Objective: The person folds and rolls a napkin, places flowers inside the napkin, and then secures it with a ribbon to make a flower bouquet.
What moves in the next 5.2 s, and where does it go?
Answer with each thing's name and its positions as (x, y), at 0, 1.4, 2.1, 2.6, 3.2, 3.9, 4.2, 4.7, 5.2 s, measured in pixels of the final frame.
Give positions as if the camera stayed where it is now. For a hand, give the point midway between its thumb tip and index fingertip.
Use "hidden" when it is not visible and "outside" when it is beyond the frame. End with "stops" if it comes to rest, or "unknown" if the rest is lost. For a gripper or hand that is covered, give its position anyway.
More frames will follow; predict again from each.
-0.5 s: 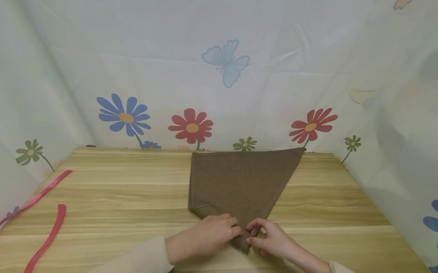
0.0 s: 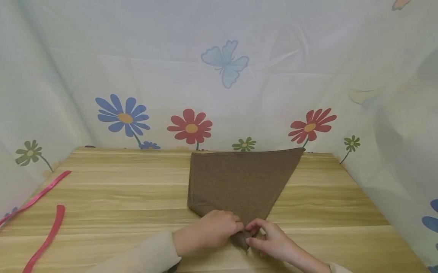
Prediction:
brown cloth napkin: (239, 190) (240, 187) (240, 187) (238, 191) (234, 197) (233, 200) (233, 201) (234, 199) (235, 195)
left hand: (231, 229) (236, 225) (235, 221) (236, 226) (239, 230) (234, 238) (236, 236) (236, 233) (236, 226)
right hand: (240, 232) (246, 225) (246, 223) (245, 232) (248, 238) (248, 238) (246, 243) (246, 242) (249, 232)

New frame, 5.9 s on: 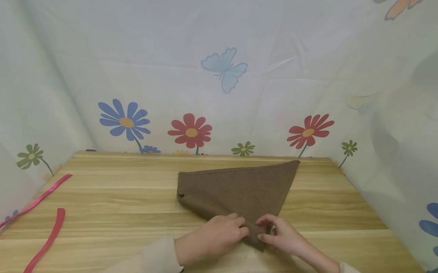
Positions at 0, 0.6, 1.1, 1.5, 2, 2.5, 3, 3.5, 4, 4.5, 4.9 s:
left hand: (239, 234) (239, 230) (239, 226) (239, 221) (240, 226) (241, 219) (239, 225) (240, 225) (240, 224) (241, 226) (239, 230)
right hand: (251, 228) (251, 230) (252, 232) (253, 227) (254, 228) (254, 224) (253, 231) (255, 233) (255, 232) (256, 234) (257, 235)

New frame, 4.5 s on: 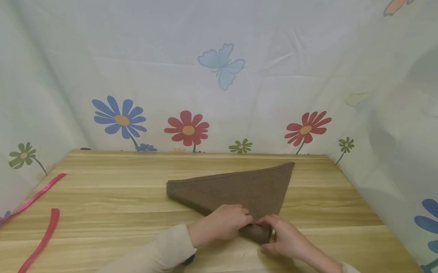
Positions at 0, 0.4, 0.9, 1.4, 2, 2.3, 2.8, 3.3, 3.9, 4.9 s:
brown cloth napkin: (231, 196) (225, 200) (216, 201) (216, 201) (216, 201) (216, 200) (216, 197) (206, 195) (206, 201) (206, 197)
left hand: (239, 224) (237, 228) (232, 228) (233, 220) (232, 221) (232, 221) (232, 219) (234, 206) stops
right hand: (254, 232) (255, 233) (247, 232) (250, 221) (250, 222) (250, 223) (251, 222) (250, 212) stops

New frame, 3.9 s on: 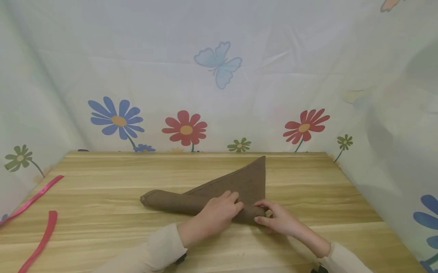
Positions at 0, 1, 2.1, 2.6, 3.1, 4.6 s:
brown cloth napkin: (205, 201) (204, 197) (197, 206) (197, 206) (198, 206) (194, 206)

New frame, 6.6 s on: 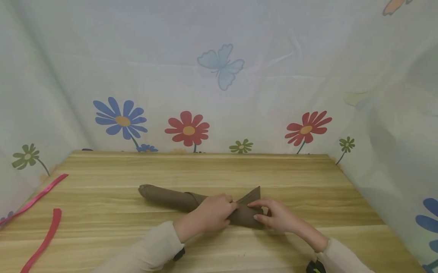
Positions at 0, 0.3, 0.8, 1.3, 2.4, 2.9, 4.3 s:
brown cloth napkin: (198, 202) (198, 201) (199, 199) (190, 206) (194, 206) (198, 207) (199, 205)

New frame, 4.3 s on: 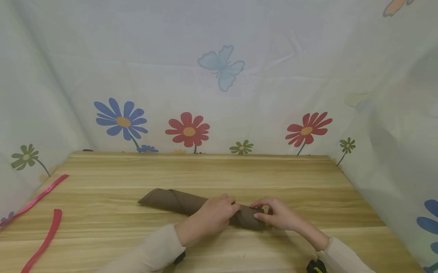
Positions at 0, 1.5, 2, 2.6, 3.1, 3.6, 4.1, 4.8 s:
brown cloth napkin: (199, 206) (210, 208) (215, 211) stops
left hand: (229, 211) (201, 206) (203, 196) (212, 196) (212, 196) (198, 201) (132, 210) unknown
right hand: (246, 210) (244, 223) (232, 240) (217, 248) (217, 248) (218, 246) (218, 228) (216, 206)

